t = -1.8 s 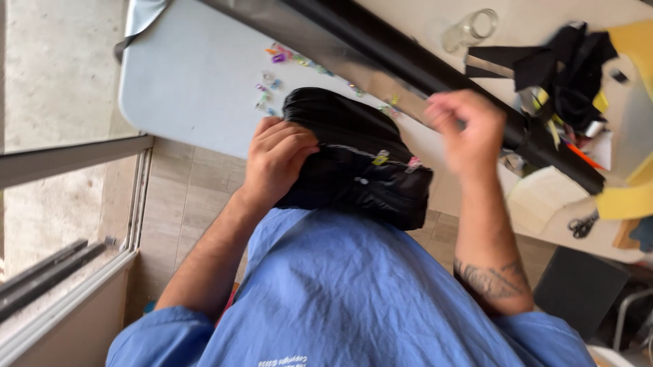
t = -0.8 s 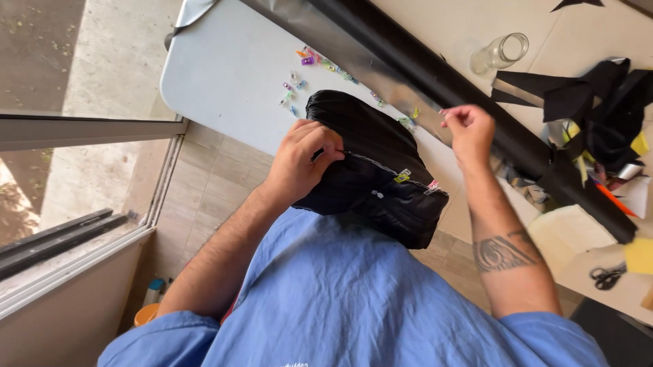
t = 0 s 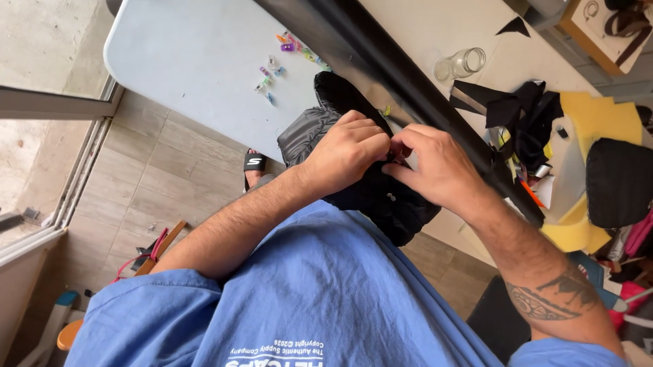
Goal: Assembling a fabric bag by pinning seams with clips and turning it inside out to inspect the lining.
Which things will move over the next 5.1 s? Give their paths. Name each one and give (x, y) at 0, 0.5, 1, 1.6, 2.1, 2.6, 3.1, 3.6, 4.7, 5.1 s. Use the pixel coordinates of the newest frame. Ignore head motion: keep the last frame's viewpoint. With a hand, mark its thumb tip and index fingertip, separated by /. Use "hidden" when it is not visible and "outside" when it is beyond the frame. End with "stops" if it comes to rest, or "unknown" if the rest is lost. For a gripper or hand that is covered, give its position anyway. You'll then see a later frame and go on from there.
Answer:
black padded bag with yellow lining: (362, 173) (345, 164) (338, 170) (343, 168) (336, 166) (333, 163) (357, 140) (334, 155) (373, 139) (371, 65)
pink and clear sewing clip: (396, 153) hidden hidden hidden hidden hidden (439, 149) hidden (463, 65) hidden
green sewing clip: hidden hidden hidden hidden hidden (412, 114) (384, 116) (406, 145) (318, 35) hidden
left hand: (397, 150)/(378, 155) (350, 169)/(335, 143) (342, 144)/(335, 140) (337, 151)/(342, 129) (351, 155)/(347, 148) (362, 164)/(351, 159) (381, 150)/(363, 149) (383, 160)/(363, 149) (326, 64)/(271, 46) outside
right hand: (390, 162)/(394, 153) (390, 155)/(397, 159) (388, 161)/(391, 165) (398, 172)/(404, 177) (414, 181)/(419, 178) (410, 173)/(410, 174) (384, 123)/(389, 114) (402, 146)/(410, 138) (501, 144)/(494, 138) (508, 136)/(502, 130)

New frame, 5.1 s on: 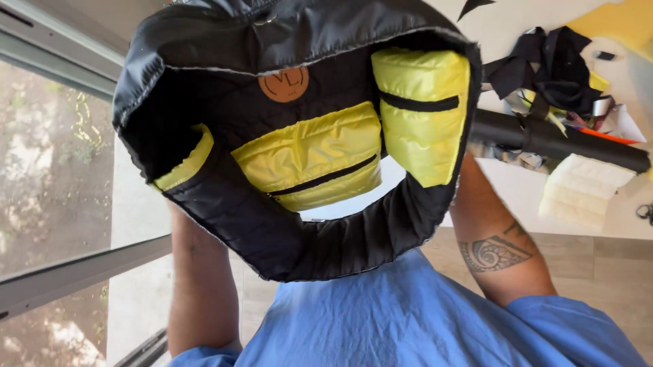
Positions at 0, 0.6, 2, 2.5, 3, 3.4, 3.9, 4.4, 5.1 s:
black padded bag with yellow lining: (301, 133) (353, 141) (367, 149) (376, 146) (370, 152) (378, 145) (377, 148) (367, 159) (358, 160)
left hand: (188, 129)/(165, 148) (185, 170)/(172, 187) (246, 165)/(242, 171) (235, 187)/(232, 191) (247, 197)/(244, 200) (245, 210)/(242, 212) (257, 215)/(255, 215) (268, 221)/(266, 220) (279, 223)/(277, 221)
right hand: (481, 111)/(473, 109) (430, 126)/(424, 127) (460, 141)/(456, 141) (451, 146)/(448, 147) (456, 146)/(455, 147) (445, 144)/(444, 145) (452, 144)/(453, 145) (458, 144)/(459, 146) (420, 108)/(425, 109)

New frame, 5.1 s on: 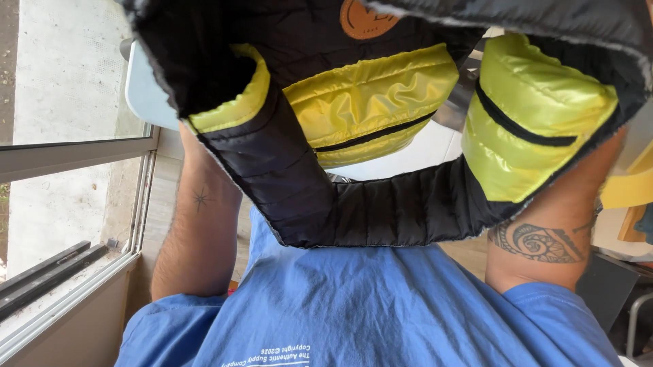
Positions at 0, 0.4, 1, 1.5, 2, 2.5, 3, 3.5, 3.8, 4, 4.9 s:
black padded bag with yellow lining: (377, 112) (373, 93) (391, 142) (396, 163) (388, 164) (384, 164) (372, 171) (375, 166) (389, 156) (385, 155) (338, 171)
yellow sewing clip: hidden hidden hidden (397, 88) (397, 88) (397, 88) (397, 88) (397, 88) (397, 88) (391, 99) (353, 170)
left hand: (260, 161)/(257, 158) (269, 124)/(266, 119) (256, 93)/(260, 74) (372, 168)/(365, 144) (387, 175)/(374, 165) (368, 168)/(360, 165) (361, 171)/(358, 156) (365, 166)/(344, 174) (368, 163)/(346, 173) (366, 163)/(344, 173) (352, 178)/(332, 177)
right hand: (479, 69)/(481, 72) (506, 41)/(508, 45) (407, 145)/(410, 154) (413, 161)/(412, 171) (415, 169)/(418, 173) (403, 163)/(412, 172) (378, 165)/(387, 173) (371, 167)/(375, 170) (414, 90)/(414, 81) (388, 88)/(390, 81) (353, 170)/(361, 174)

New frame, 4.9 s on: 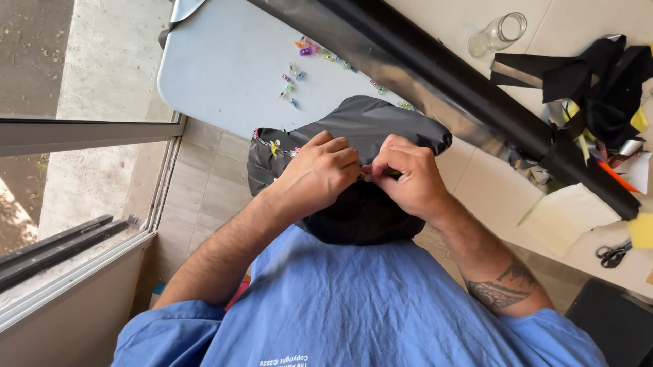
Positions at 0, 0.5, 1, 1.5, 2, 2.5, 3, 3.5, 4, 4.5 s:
black padded bag with yellow lining: (352, 171) (355, 176) (362, 173) (356, 164) (348, 152) (349, 141) (339, 128) (338, 129) (325, 146) (339, 146)
yellow sewing clip: (367, 172) (368, 173) hidden hidden hidden (378, 154) (369, 145) (370, 144) (376, 148) (371, 147)
purple and clear sewing clip: hidden hidden hidden hidden hidden hidden hidden hidden (341, 139) (322, 129)
left hand: (365, 180)/(346, 177) (318, 169)/(309, 168) (321, 171)/(313, 170) (330, 162)/(324, 165) (326, 146)/(323, 154) (330, 144)/(315, 153) (318, 134)/(308, 138) (322, 128)/(312, 135) (334, 130)/(319, 135) (318, 121)/(307, 130)
right hand: (367, 172)/(375, 176) (362, 175)/(362, 170) (356, 176)/(361, 176) (365, 168)/(369, 169) (347, 154)/(352, 157) (384, 94)/(381, 90) (369, 83)/(375, 84) (373, 82)/(375, 81) (346, 133)/(356, 117) (406, 115)/(406, 112)

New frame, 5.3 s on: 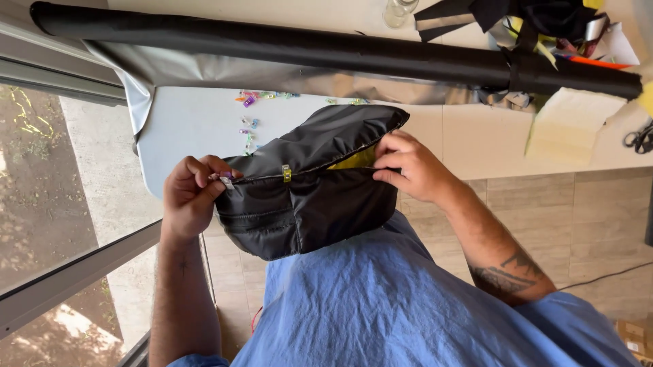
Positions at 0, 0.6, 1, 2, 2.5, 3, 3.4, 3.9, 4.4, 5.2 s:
black padded bag with yellow lining: (311, 183) (290, 187) (296, 175) (301, 170) (305, 169) (310, 170) (313, 164) (315, 165) (314, 166) (313, 178)
yellow sewing clip: (287, 173) (252, 150) (249, 145) (244, 135) (247, 133) (255, 131) (255, 130) (256, 132) (260, 128) (262, 143)
purple and clear sewing clip: (225, 180) (200, 150) (208, 137) (212, 136) (217, 130) (225, 128) (227, 127) (228, 129) (232, 124) (229, 140)
left hand: (224, 179)/(201, 187) (199, 156)/(184, 157) (307, 150)/(301, 143) (329, 139)/(320, 145) (333, 138)/(326, 145) (338, 139)/(333, 143) (336, 136)/(335, 139) (338, 136)/(335, 136) (334, 136)/(322, 136) (338, 143)/(325, 147)
right hand: (371, 172)/(374, 169) (340, 163)/(351, 165) (330, 149)/(338, 149) (364, 146)/(373, 150) (366, 149)/(376, 152) (376, 145)/(378, 150) (387, 146)/(388, 151) (386, 143)/(390, 150) (388, 145)/(394, 154) (359, 153)/(363, 152)

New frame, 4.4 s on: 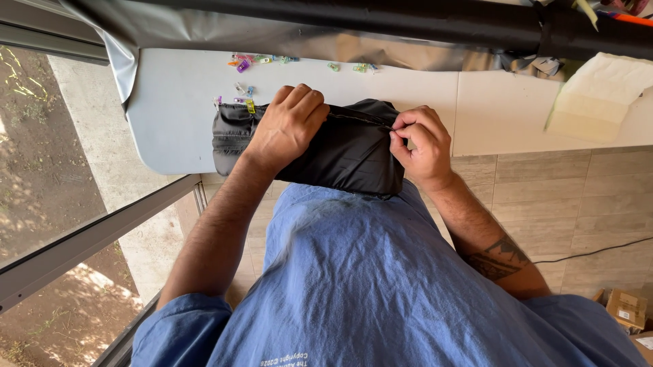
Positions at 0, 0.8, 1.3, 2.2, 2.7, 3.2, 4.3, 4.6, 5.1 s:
black padded bag with yellow lining: (311, 149) (311, 161) (309, 162) (313, 149) (314, 153) (312, 155) (324, 150) (325, 151) (327, 127)
yellow sewing clip: (250, 106) (254, 123) (250, 126) (252, 129) (253, 127) (265, 120) (257, 124) (269, 118) (288, 68)
purple and clear sewing clip: (218, 102) (216, 120) (213, 126) (214, 121) (214, 127) (221, 124) (223, 128) (230, 120) (236, 75)
teal and clear sewing clip: (369, 67) (369, 67) (369, 67) (369, 67) (366, 60) (336, 110) (333, 115) (346, 109) (374, 75)
left hand: (333, 117)/(320, 115) (337, 124)/(324, 127) (327, 137)/(314, 125) (313, 128)/(312, 134) (316, 121)/(311, 123) (327, 115)/(322, 116) (210, 111)/(205, 88) (253, 207)/(227, 169) (243, 160)/(244, 157)
right hand: (393, 126)/(400, 137) (361, 134)/(366, 134) (353, 126)/(357, 133) (369, 78)/(358, 67) (359, 56)/(363, 53) (335, 114)/(336, 107) (391, 126)/(399, 123) (399, 119)/(406, 118) (423, 98)/(427, 101)

